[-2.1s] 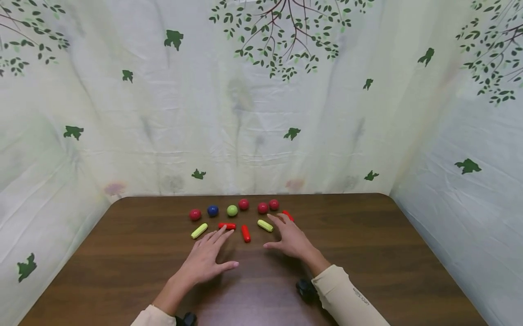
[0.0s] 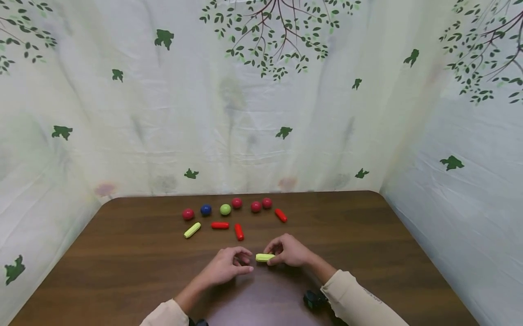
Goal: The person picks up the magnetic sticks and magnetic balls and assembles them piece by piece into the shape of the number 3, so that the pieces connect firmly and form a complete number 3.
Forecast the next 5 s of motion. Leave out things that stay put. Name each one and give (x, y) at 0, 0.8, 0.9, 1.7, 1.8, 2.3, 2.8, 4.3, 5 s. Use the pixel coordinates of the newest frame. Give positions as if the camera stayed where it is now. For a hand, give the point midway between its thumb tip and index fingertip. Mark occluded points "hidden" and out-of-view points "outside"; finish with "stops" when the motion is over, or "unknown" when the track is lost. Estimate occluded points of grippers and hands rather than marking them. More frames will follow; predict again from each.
pale yellow magnetic stick: (265, 257) (260, 279) (261, 282) (259, 297) stops
left hand: (246, 262) (251, 282) (251, 286) (248, 300) stops
right hand: (258, 260) (256, 281) (257, 285) (257, 298) (258, 299) (258, 299) (259, 296) (262, 201) (257, 204)

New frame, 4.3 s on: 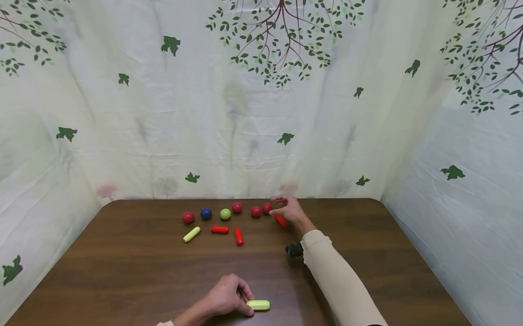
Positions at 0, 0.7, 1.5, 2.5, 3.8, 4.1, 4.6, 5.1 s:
red magnetic ball: (267, 208) (266, 208) (272, 203) (290, 241) (284, 297) stops
right hand: (263, 206) (258, 209) (263, 204) (280, 238) (275, 296) stops

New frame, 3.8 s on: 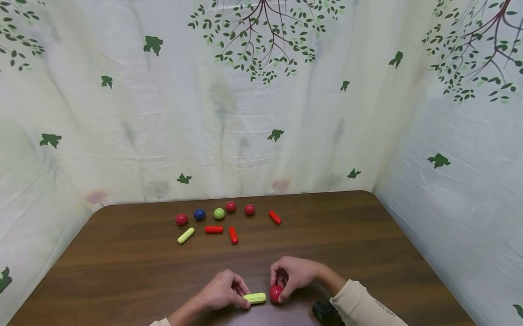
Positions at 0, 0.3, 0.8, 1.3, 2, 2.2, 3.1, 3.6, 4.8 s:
left hand: (243, 302) (243, 302) (244, 301) (243, 301) (243, 298) (243, 298) (220, 260) (170, 216) (169, 219)

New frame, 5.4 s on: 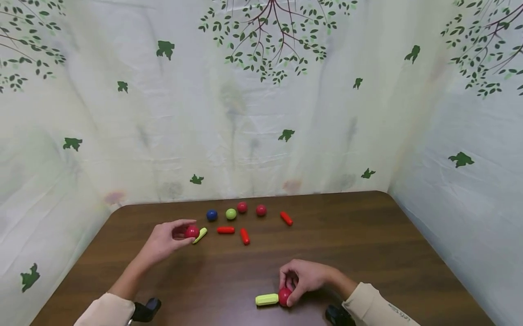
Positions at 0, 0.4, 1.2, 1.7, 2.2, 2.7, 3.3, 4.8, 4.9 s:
red magnetic ball: (192, 233) (216, 262) (239, 297) (242, 302) (246, 302) (245, 301) (246, 298) hidden hidden
left hand: (188, 232) (213, 262) (235, 299) (238, 304) (243, 305) (244, 302) (245, 299) (260, 298) (260, 298)

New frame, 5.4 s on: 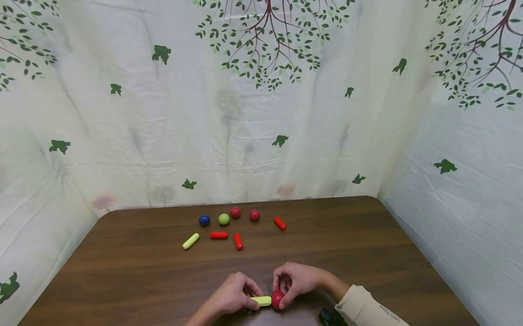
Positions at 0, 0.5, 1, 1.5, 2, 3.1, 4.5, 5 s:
red magnetic stick: (279, 223) (279, 223) (279, 223) (278, 221) (276, 220) (281, 228) (277, 272) (277, 274)
right hand: (270, 297) (272, 272) (268, 222) (266, 220) (268, 218) (272, 221) (266, 266) (266, 268)

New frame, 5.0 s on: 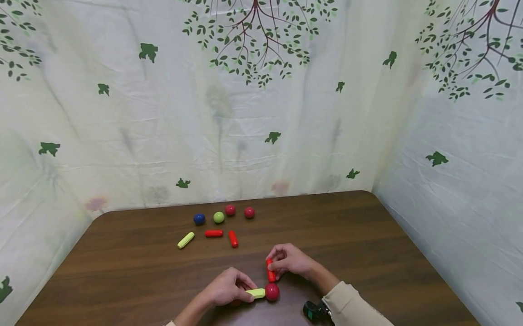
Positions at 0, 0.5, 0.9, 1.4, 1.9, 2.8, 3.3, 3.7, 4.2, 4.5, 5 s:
red magnetic ball: (249, 213) (249, 213) (249, 213) (249, 213) (249, 213) (249, 213) (249, 213) (247, 213) (250, 216) (252, 222) (260, 239)
right hand: (260, 265) (260, 266) (260, 266) (260, 266) (259, 266) (257, 252) (249, 218) (239, 215) (240, 218) (241, 225) (249, 242)

